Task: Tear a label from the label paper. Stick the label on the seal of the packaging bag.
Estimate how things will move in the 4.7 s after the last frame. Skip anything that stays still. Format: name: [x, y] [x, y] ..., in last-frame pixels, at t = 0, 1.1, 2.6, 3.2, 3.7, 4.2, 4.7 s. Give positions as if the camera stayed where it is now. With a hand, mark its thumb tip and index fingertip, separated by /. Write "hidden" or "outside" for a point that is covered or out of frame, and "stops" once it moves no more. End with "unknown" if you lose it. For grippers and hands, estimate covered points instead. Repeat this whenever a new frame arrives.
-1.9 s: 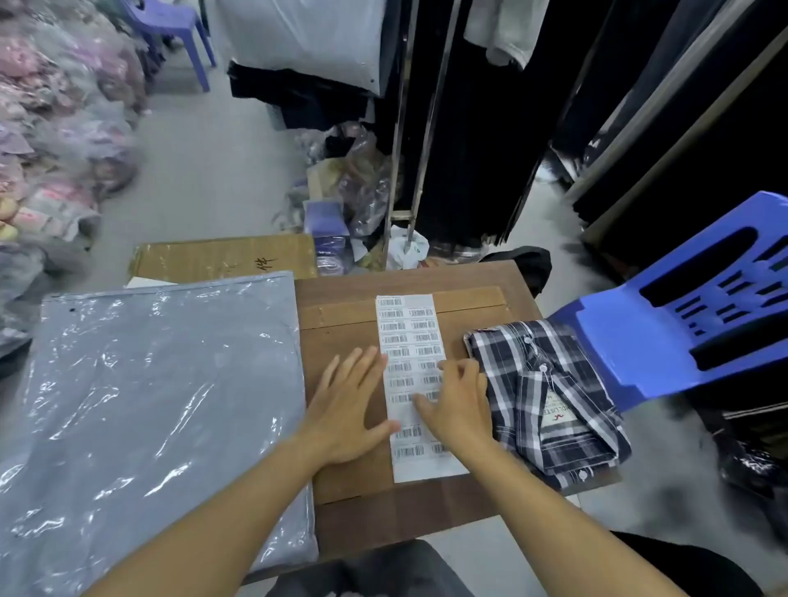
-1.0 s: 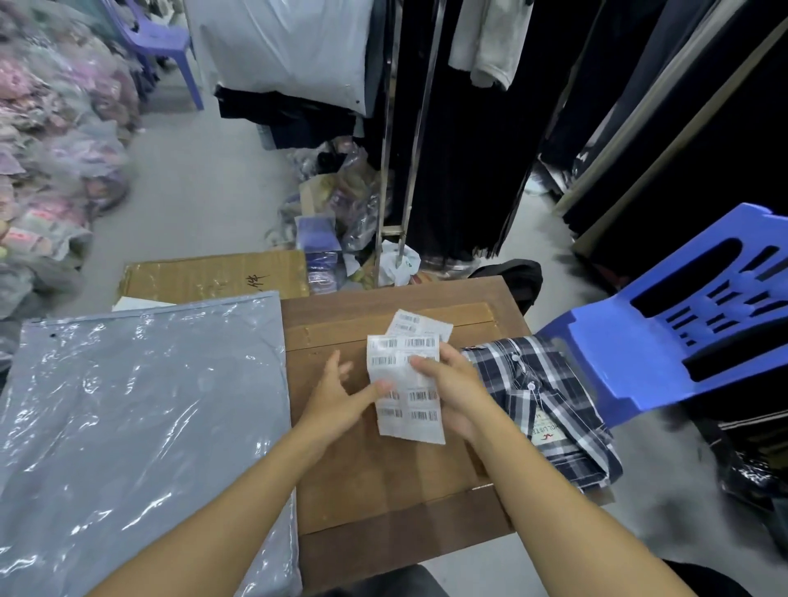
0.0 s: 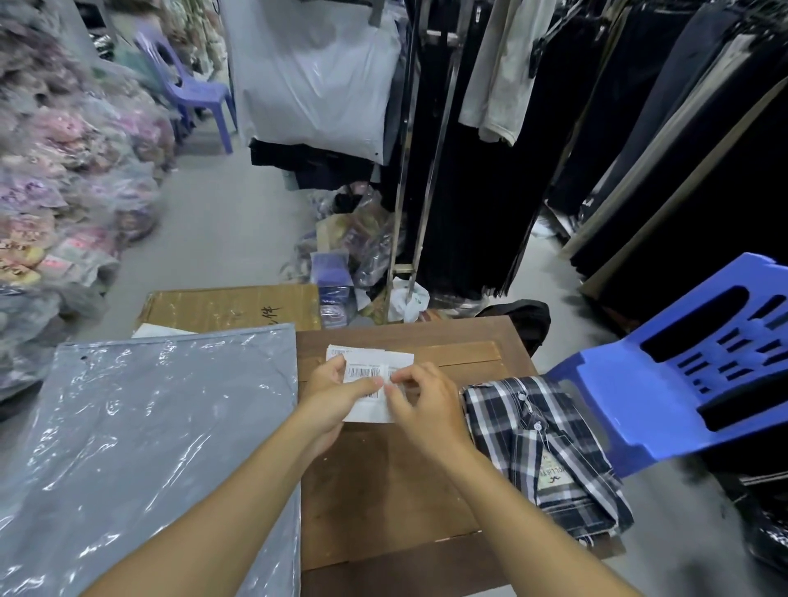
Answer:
white barcode label sheet: [369, 373] [366, 383] [405, 429] [396, 448] stops
small barcode sticker: [383, 374] [379, 386] [448, 379] [390, 374] [339, 381] [337, 398] [326, 397]
gray translucent zip packaging bag: [166, 468] [166, 468] [166, 468] [166, 468] [166, 468] [152, 477] [181, 495]
left hand: [382, 386]/[377, 367] [377, 397]/[372, 373] [392, 461]/[393, 399] [373, 353]/[379, 375] [333, 386]/[339, 379] [288, 400]/[281, 369] [309, 447]/[283, 381]
right hand: [389, 383]/[391, 382] [388, 397]/[381, 401] [453, 370]/[452, 386] [393, 379]/[392, 384] [349, 381]/[345, 379] [348, 394]/[352, 386] [337, 396]/[341, 384]

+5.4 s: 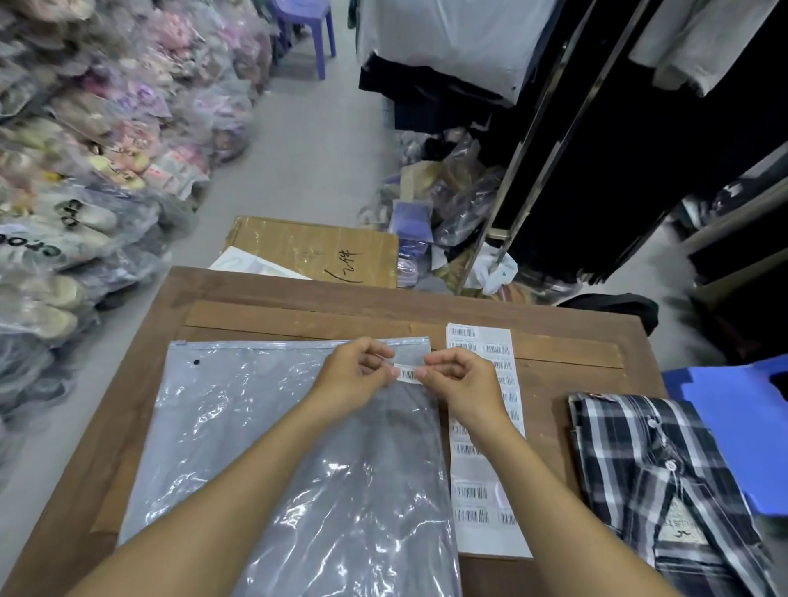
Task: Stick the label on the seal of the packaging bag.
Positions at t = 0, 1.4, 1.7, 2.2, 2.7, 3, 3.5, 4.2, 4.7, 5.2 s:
small barcode sticker: [408, 373] [401, 354] [402, 353] [403, 354] [403, 354] [405, 355] [393, 378] [369, 423] [328, 475] [326, 449]
gray translucent zip packaging bag: [295, 480] [295, 480] [295, 480] [295, 480] [295, 480] [295, 480] [303, 480] [230, 383] [226, 393] [177, 405]
left hand: [397, 372]/[392, 360] [389, 352]/[388, 333] [396, 351]/[382, 333] [391, 349]/[376, 335] [392, 339]/[373, 331] [388, 340]/[378, 331] [325, 351]/[330, 358] [353, 310]/[339, 317] [354, 330]/[338, 340] [274, 311]/[296, 294]
right hand: [413, 374]/[423, 364] [415, 352]/[419, 350] [402, 356]/[423, 348] [414, 353]/[437, 344] [412, 342]/[438, 335] [418, 342]/[430, 343] [353, 342]/[353, 331] [352, 353]/[361, 353] [391, 354]/[396, 335] [361, 425]/[364, 343]

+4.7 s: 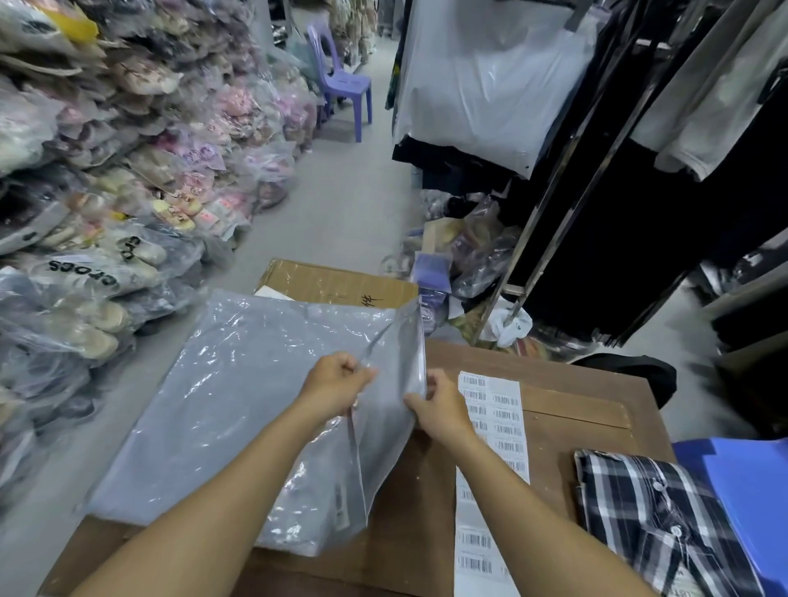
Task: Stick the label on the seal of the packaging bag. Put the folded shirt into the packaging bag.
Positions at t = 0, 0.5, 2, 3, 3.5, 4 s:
small barcode sticker: [341, 506] [343, 478] hidden hidden hidden hidden
gray translucent zip packaging bag: [259, 418] [222, 424] [369, 396] stops
folded plaid shirt: hidden hidden [682, 574] [629, 529] [619, 523] [567, 434]
left hand: [375, 371]/[360, 378] [309, 348]/[328, 335] [621, 499]/[584, 500] [560, 465]/[555, 472] [577, 469]/[552, 455] [519, 394]/[514, 392]
right hand: [406, 395]/[412, 379] [374, 461]/[382, 383] [722, 503]/[730, 552] [668, 509]/[697, 536] [642, 482]/[647, 486] [585, 390]/[580, 390]

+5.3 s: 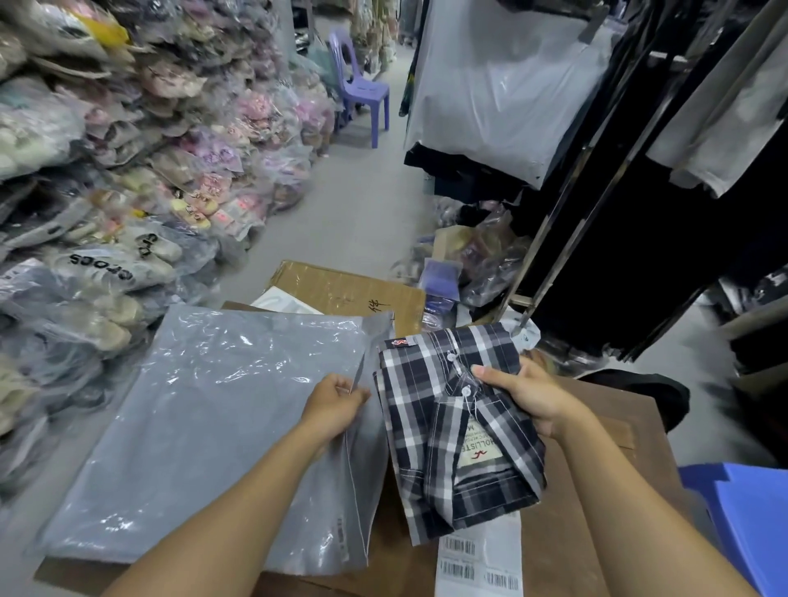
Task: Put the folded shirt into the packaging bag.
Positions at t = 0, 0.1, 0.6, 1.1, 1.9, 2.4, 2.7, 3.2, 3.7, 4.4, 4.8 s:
small barcode sticker: [341, 532] [338, 530] [328, 526] [318, 512] [319, 522] [309, 532] [336, 557] [347, 548] [358, 540] [371, 548] [394, 521]
gray translucent zip packaging bag: [228, 431] [224, 429] [239, 413] [239, 402] [245, 402] [243, 402] [264, 417] [272, 404] [281, 394] [277, 406] [296, 400]
folded plaid shirt: [459, 425] [452, 426] [420, 457] [407, 448] [305, 404] [250, 385] [269, 404] [263, 395] [275, 390] [284, 392] [302, 386]
left hand: [366, 386]/[358, 393] [354, 377]/[355, 376] [364, 371]/[364, 361] [364, 367]/[362, 353] [375, 383]/[379, 372] [367, 397]/[364, 371] [405, 430]/[396, 361] [432, 343]/[434, 344] [422, 319]/[427, 328] [425, 313]/[427, 326] [415, 292]/[417, 298]
right hand: [471, 373]/[476, 366] [458, 372]/[469, 365] [377, 405]/[385, 387] [441, 378]/[479, 370] [378, 394]/[382, 393] [406, 368]/[395, 370] [431, 342]/[427, 355] [436, 347]/[430, 357] [430, 343]/[424, 353] [419, 414]/[420, 421] [419, 472]/[422, 476]

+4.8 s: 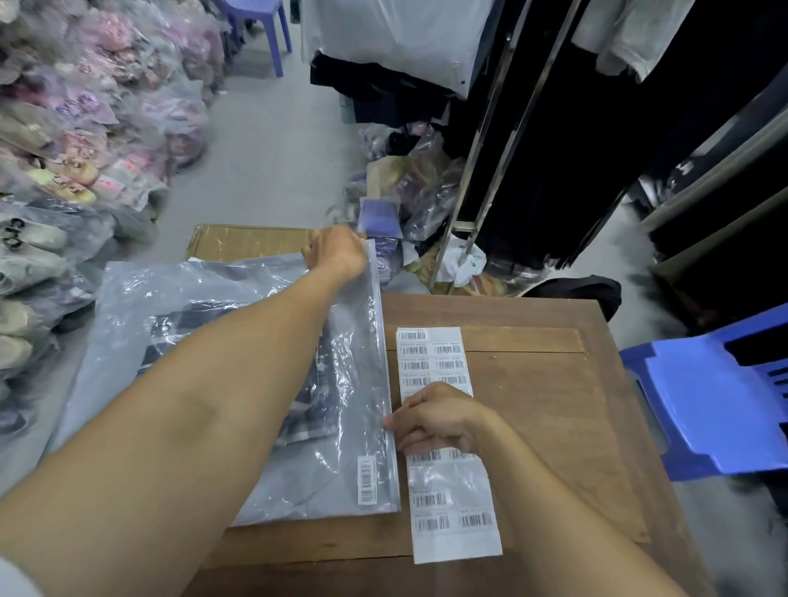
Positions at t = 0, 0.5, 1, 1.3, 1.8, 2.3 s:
small barcode sticker: [367, 480] [374, 458] [414, 387] [420, 304] [395, 257] [424, 254]
gray translucent zip packaging bag: [228, 388] [246, 370] [258, 390] [289, 385] [294, 395] [333, 381]
folded plaid shirt: [234, 369] [252, 358] [266, 370] [277, 372] [297, 371] [337, 357]
left hand: [347, 236]/[351, 243] [347, 226]/[355, 234] [256, 257]/[247, 270] [206, 283]/[210, 301] [190, 334]/[187, 341] [238, 331]/[217, 337]
right hand: [384, 427]/[389, 429] [406, 467]/[403, 473] [425, 383]/[432, 384] [447, 290]/[441, 292] [420, 335]/[420, 341] [467, 328]/[457, 336]

